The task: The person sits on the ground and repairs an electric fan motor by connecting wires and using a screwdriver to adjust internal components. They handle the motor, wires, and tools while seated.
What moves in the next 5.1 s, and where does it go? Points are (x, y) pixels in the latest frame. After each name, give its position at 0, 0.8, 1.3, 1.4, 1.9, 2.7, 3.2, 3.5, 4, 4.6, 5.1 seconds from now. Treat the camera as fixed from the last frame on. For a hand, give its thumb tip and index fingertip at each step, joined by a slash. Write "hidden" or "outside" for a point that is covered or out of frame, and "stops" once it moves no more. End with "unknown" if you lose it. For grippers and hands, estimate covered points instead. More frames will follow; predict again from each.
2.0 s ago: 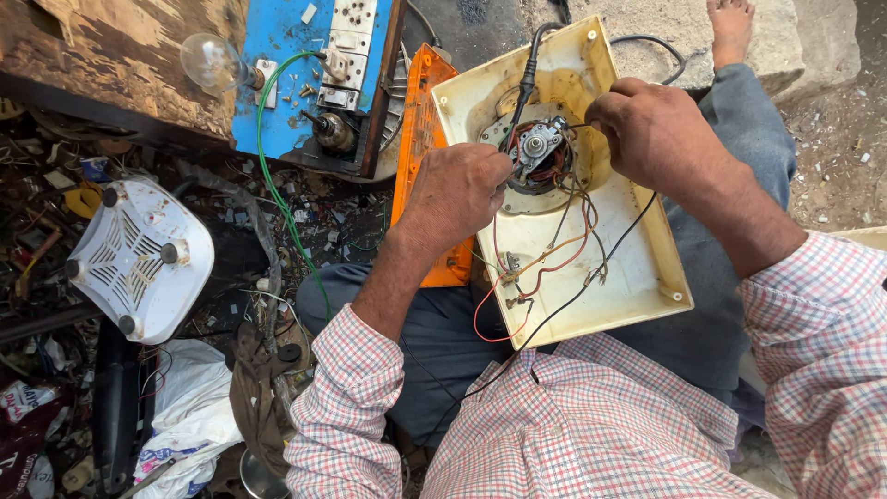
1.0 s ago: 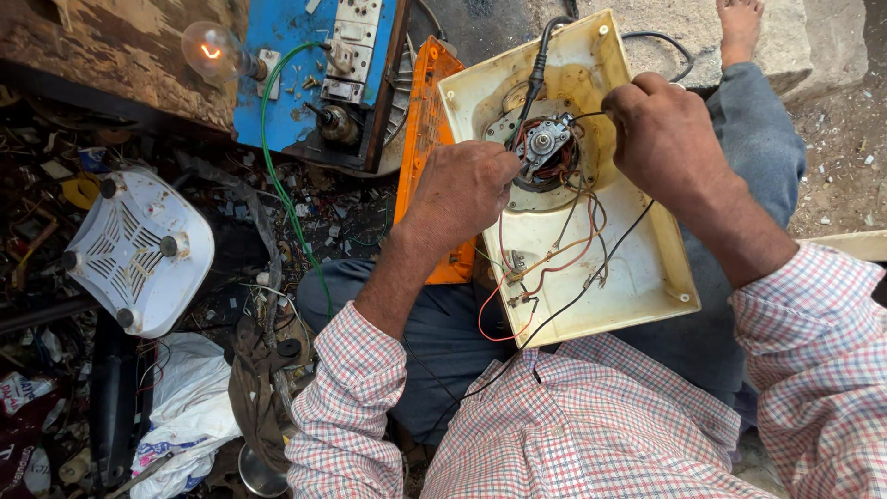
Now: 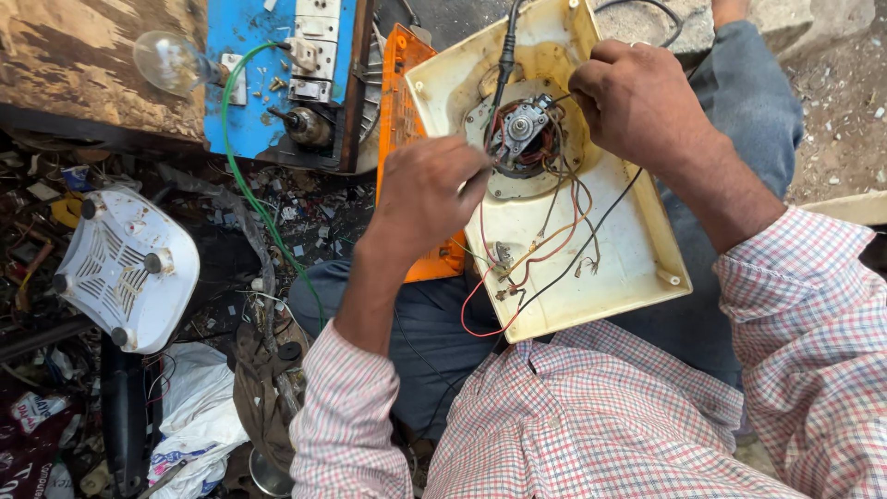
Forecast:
black test lead wire: (491, 165) (479, 270) (477, 271) (478, 272) (473, 275) (453, 272) (421, 368) (400, 376) (320, 386) (212, 442) outside
black test lead wire: (564, 97) (544, 101) (539, 101) (541, 101) (539, 109) (537, 109) (531, 114) (518, 110) (467, 114) (481, 77) (491, 78)
left hand: (487, 178)/(478, 178) (464, 272)/(450, 263) (464, 271)/(450, 266) (463, 273)/(451, 266) (457, 275)/(444, 268) (445, 272)/(434, 265) (400, 380)/(393, 370) (380, 376)/(364, 376) (308, 388)/(287, 386) (243, 452)/(225, 429) outside
right hand: (585, 100)/(585, 91) (561, 101)/(569, 94) (554, 95)/(564, 92) (555, 91)/(564, 88) (557, 108)/(559, 98) (552, 107)/(557, 97) (551, 111)/(558, 107) (542, 107)/(546, 102) (491, 105)/(495, 104) (513, 64)/(515, 60) (521, 63)/(526, 62)

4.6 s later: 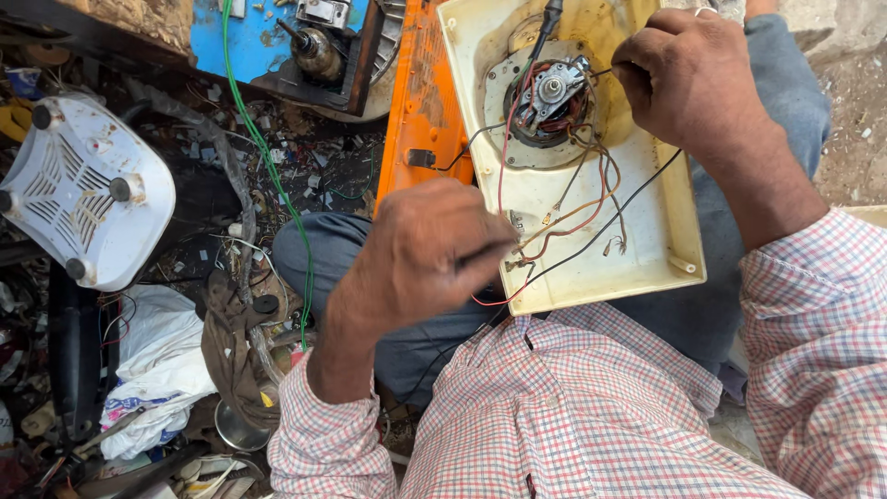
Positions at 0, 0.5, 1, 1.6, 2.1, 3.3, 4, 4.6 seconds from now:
black test lead wire: (496, 249) (588, 260) (565, 270) (505, 260) (531, 115) (362, 121) (713, 349) (627, 343)
black test lead wire: (606, 72) (611, 73) (608, 77) (616, 78) (617, 71) (752, 132) (714, 316) (710, 353)
left hand: (512, 255)/(507, 242) (562, 276)/(556, 265) (543, 286)/(533, 276) (514, 261)/(507, 251) (505, 122)/(500, 133) (371, 131)/(374, 118) (696, 390)/(687, 400) (637, 354)/(615, 301)
right hand: (629, 68)/(632, 65) (634, 68)/(637, 68) (634, 72)/(635, 70) (635, 73)/(642, 70) (634, 67)/(642, 66) (798, 166)/(789, 152) (714, 358)/(669, 333) (819, 340)/(790, 324)

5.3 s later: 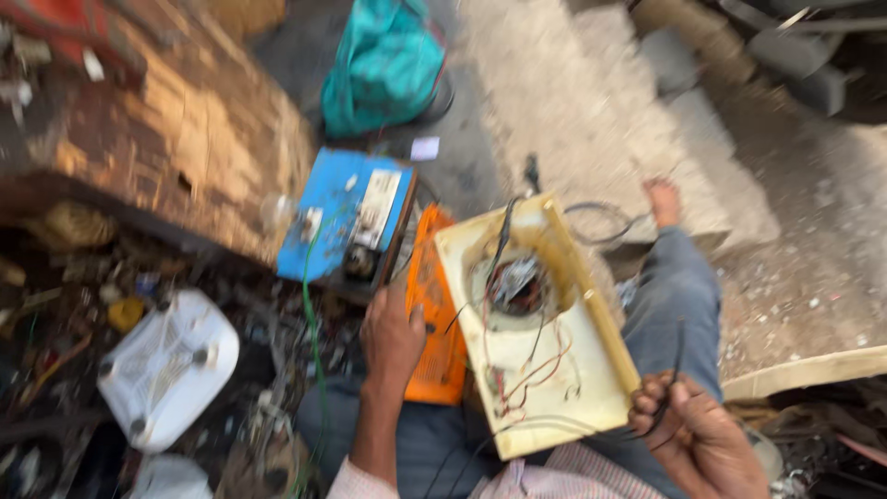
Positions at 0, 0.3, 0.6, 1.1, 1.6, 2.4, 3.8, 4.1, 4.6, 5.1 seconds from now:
cream plastic housing with motor: (535, 323) (535, 323) (535, 323) (535, 323) (523, 321) (502, 334) (507, 311) (515, 300) (513, 308) (510, 307)
black test lead wire: (668, 385) (576, 430) (569, 369) (418, 311) (418, 205) (413, 197) (419, 176) (424, 167) (420, 167) (415, 166)
black test lead wire: (675, 371) (592, 423) (573, 362) (421, 308) (421, 205) (416, 196) (422, 175) (426, 165) (423, 167) (418, 165)
left hand: (418, 309)/(403, 286) (545, 398)/(536, 367) (574, 409)/(558, 370) (430, 329)/(429, 321) (425, 212)/(417, 206) (411, 211)/(401, 207) (409, 189)/(414, 195) (412, 179)/(415, 185) (407, 183)/(412, 189) (401, 181)/(403, 187)
right hand: (684, 391)/(664, 388) (617, 396)/(601, 380) (577, 383)/(568, 378) (599, 290)/(596, 285) (566, 340)/(555, 319) (513, 265)/(510, 255) (527, 241)/(516, 247) (525, 220)/(511, 232) (530, 236)/(516, 245) (529, 227)/(510, 239)

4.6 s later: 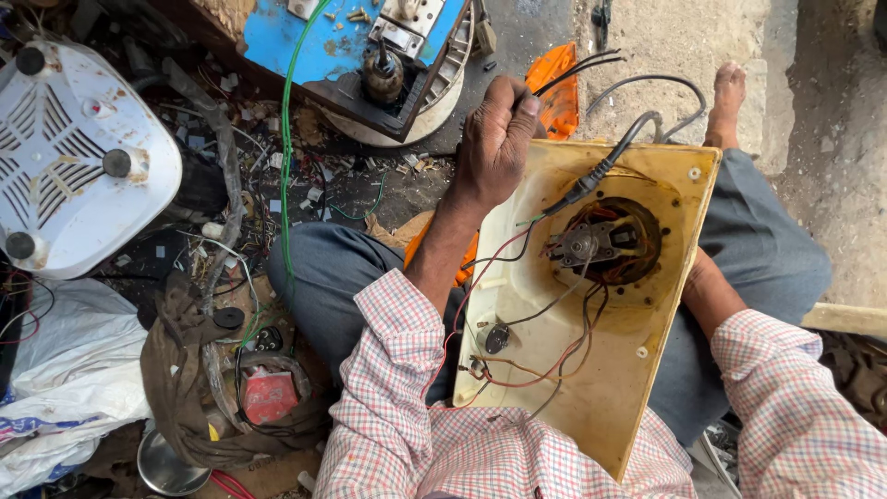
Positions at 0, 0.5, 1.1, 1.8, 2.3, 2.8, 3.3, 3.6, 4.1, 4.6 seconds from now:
cream plastic housing with motor: (582, 294) (583, 296) (586, 299) (586, 297) (577, 300) (577, 304) (567, 298) (567, 296) (549, 291) (558, 290)
black test lead wire: (561, 75) (563, 75) (571, 71) (576, 73) (569, 76) (575, 76) (577, 86) (586, 84) (567, 101) (529, 77)
black test lead wire: (567, 76) (568, 75) (576, 72) (581, 73) (575, 76) (580, 76) (583, 85) (591, 83) (572, 103) (533, 78)
left hand: (531, 97)/(527, 106) (528, 95)/(522, 103) (538, 94)/(530, 101) (543, 95)/(534, 102) (536, 97)/(529, 106) (543, 97)/(534, 104) (547, 96)/(539, 101) (563, 94)/(549, 95) (539, 112)/(525, 113) (520, 98)/(511, 99)
right hand: (630, 202)/(600, 205) (636, 193)/(598, 197) (646, 192)/(605, 193) (638, 185)/(603, 185) (633, 196)/(598, 195) (633, 198)/(594, 201) (636, 191)/(596, 188) (641, 193)/(600, 188) (664, 187)/(603, 188) (601, 226)/(580, 213)

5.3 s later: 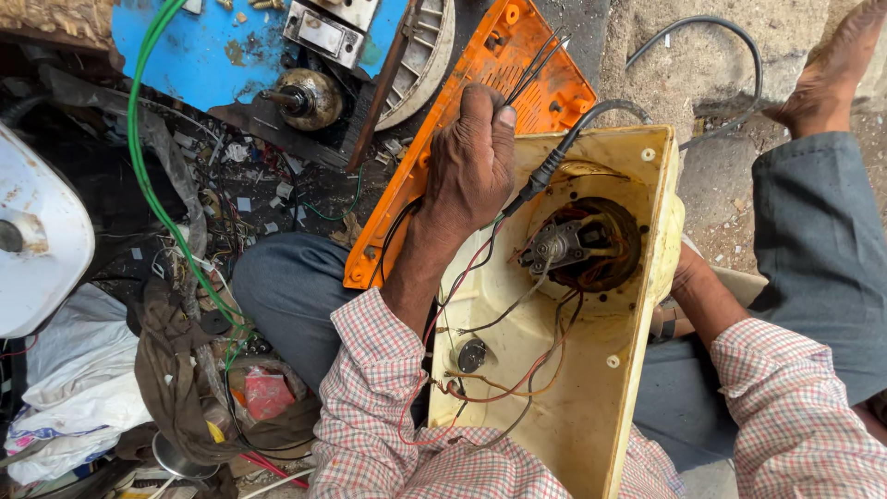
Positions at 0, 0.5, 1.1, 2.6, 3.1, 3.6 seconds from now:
cream plastic housing with motor: (557, 310) (556, 313) (557, 314) (559, 319) (587, 336) (606, 346)
black test lead wire: (524, 78) (524, 79) (525, 82) (543, 92) (653, 107) (555, 100)
black test lead wire: (529, 79) (530, 80) (530, 84) (549, 95) (657, 110) (561, 101)
left hand: (508, 110)/(497, 109) (506, 111)/(497, 112) (508, 112)/(498, 112) (525, 122)/(514, 122) (628, 126)/(611, 113) (529, 140)/(535, 132)
right hand: (616, 239)/(592, 218) (625, 235)/(598, 221) (616, 223)/(586, 215) (611, 217)/(588, 212) (689, 348)/(661, 261) (721, 314)/(761, 286)

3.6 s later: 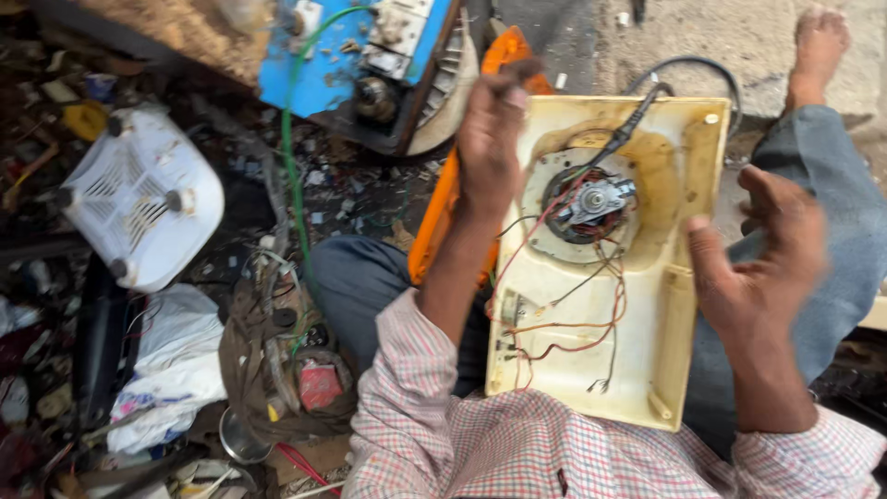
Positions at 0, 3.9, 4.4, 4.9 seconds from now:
cream plastic housing with motor: (604, 258) (659, 256) (695, 246) (733, 234)
left hand: (520, 87)/(524, 83) (347, 352)/(324, 338) (432, 320)/(395, 293) (411, 311)/(387, 292)
right hand: (701, 217)/(727, 186) (738, 264)/(733, 250) unknown

